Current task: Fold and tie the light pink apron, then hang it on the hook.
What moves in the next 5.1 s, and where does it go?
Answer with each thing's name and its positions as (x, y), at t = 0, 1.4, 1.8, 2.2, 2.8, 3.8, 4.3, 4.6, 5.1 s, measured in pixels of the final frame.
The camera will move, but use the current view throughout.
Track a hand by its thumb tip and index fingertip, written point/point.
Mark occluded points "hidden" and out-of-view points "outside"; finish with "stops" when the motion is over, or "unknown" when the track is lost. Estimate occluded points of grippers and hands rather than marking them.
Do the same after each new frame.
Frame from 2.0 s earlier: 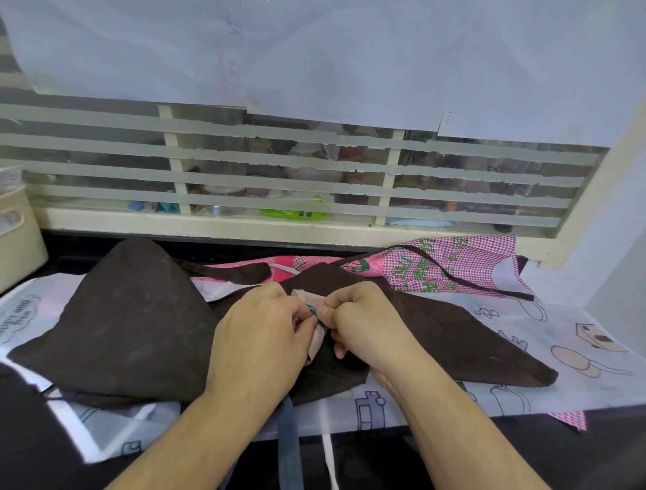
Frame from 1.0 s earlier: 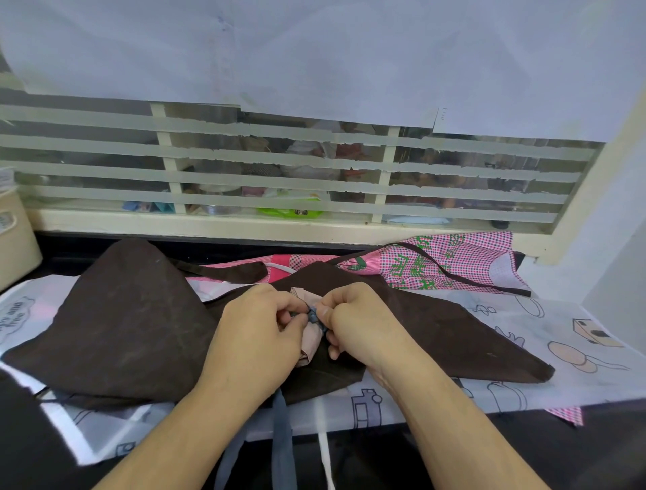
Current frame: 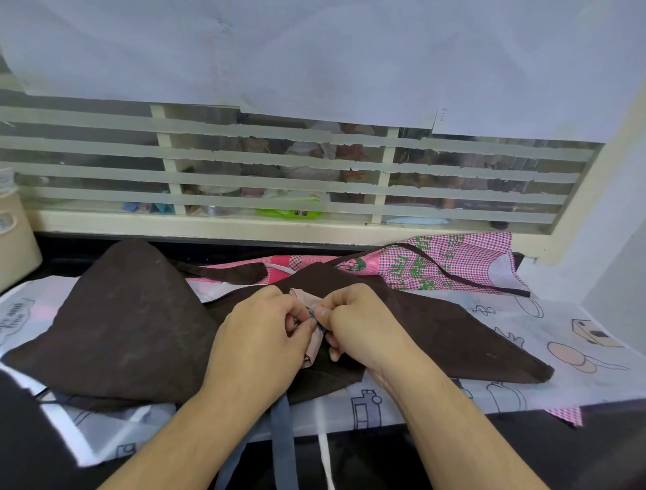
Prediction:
light pink apron with blue straps: (312, 321) (307, 308) (341, 262) (287, 348) (310, 376) outside hidden hidden outside
left hand: (316, 317)/(313, 321) (280, 294)/(291, 282) (297, 297)/(307, 305) (247, 249)/(268, 255) (260, 253)/(270, 265) unknown
right hand: (324, 309)/(321, 331) (321, 289)/(331, 291) (356, 265)/(357, 258) (306, 335)/(279, 300) (307, 274)/(315, 288) unknown

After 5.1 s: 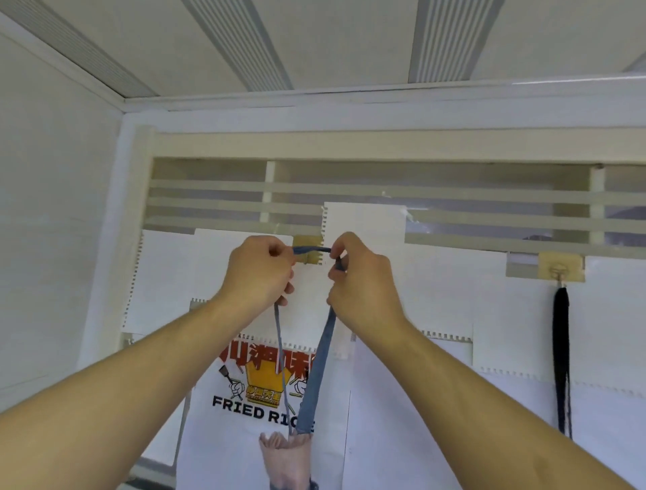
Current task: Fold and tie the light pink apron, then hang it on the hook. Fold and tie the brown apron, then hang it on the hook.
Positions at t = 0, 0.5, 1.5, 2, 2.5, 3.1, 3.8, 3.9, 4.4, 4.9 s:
light pink apron with blue straps: (288, 460) (302, 428) (276, 478) stops
left hand: (285, 248)/(296, 257) (280, 260)/(277, 277) (292, 343)/(280, 310) outside outside outside outside outside (254, 396)/(270, 407) outside
right hand: (342, 282)/(331, 256) (328, 268)/(327, 274) (314, 369)/(315, 356) outside outside outside outside outside outside outside

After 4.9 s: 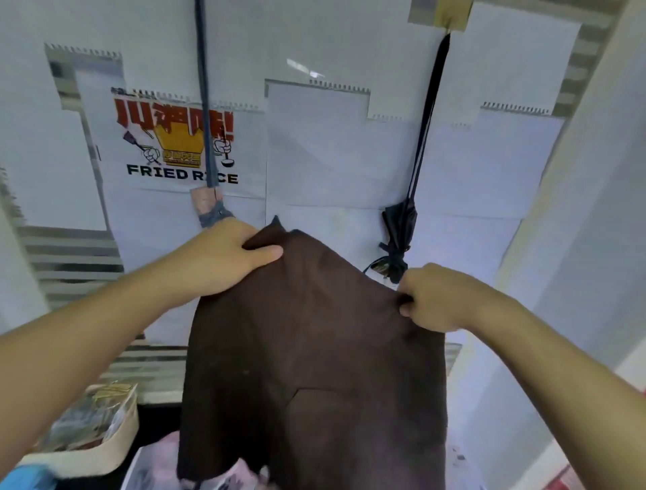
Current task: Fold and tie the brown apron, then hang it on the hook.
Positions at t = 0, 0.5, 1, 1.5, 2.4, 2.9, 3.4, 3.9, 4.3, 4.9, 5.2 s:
brown apron: (318, 374) (317, 369) (320, 261) (285, 338) (315, 354) (306, 338) (311, 353) (344, 297) (338, 437) (325, 449) (315, 456)
left hand: (288, 245)/(276, 264) (297, 356)/(286, 348) (231, 120)/(230, 146) (237, 261)/(233, 274) (213, 291)/(213, 298) (219, 287)/(222, 299) (222, 302)/(224, 299) (243, 274)/(238, 282) outside (252, 474)/(249, 474) (219, 477)/(216, 479)
right hand: (404, 307)/(410, 307) (350, 235)/(352, 252) (533, 96)/(521, 93) (428, 257)/(420, 264) (444, 284)/(426, 287) (445, 282)/(428, 284) (423, 300)/(420, 311) (486, 292)/(466, 287) (445, 489)/(443, 488) (416, 458)/(416, 466) (408, 489)/(422, 484)

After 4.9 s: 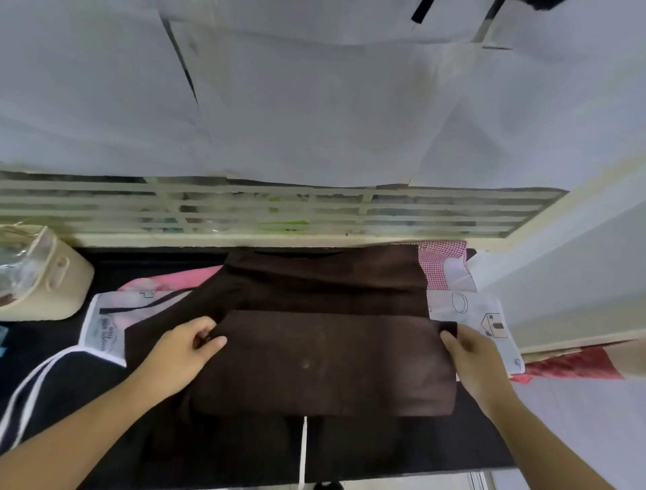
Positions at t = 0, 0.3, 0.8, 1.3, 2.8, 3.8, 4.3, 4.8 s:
brown apron: (318, 333) (306, 333) (297, 344) (290, 342) (264, 374) (243, 372) (206, 390) (218, 394)
left hand: (223, 343)/(218, 344) (184, 340)/(180, 342) (187, 407)/(180, 427) (172, 414)/(170, 404) (123, 424)/(128, 422) (70, 437)/(73, 459) (83, 436)/(104, 433) outside
right hand: (446, 335)/(444, 345) (426, 360)/(445, 357) (436, 402)/(437, 398) (431, 411)/(435, 408) (271, 397)/(264, 378) (94, 355)/(116, 329) (85, 348)/(53, 369) (124, 347)/(119, 308)

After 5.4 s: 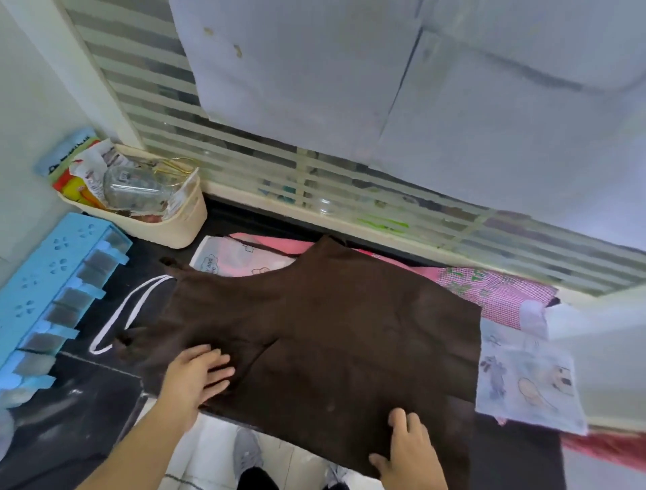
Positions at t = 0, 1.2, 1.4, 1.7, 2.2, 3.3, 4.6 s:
brown apron: (323, 354) (354, 361) (365, 348) (378, 330) (363, 347) (367, 376) hidden
left hand: (217, 355)/(215, 350) (300, 370)/(290, 354) (302, 336)/(299, 335) (325, 262)/(321, 263) (289, 329)/(283, 318) (282, 322)/(281, 319) unknown
right hand: (362, 453)/(384, 417) (465, 419)/(466, 399) (489, 400)/(493, 397) (509, 330)/(510, 328) (457, 410)/(488, 417) (497, 463)/(512, 465) unknown

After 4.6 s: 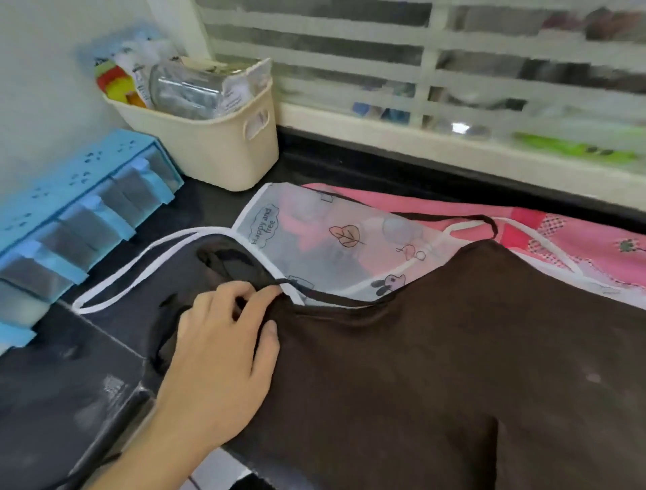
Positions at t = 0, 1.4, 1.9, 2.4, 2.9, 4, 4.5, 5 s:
brown apron: hidden (539, 479) outside outside outside outside outside (550, 412)

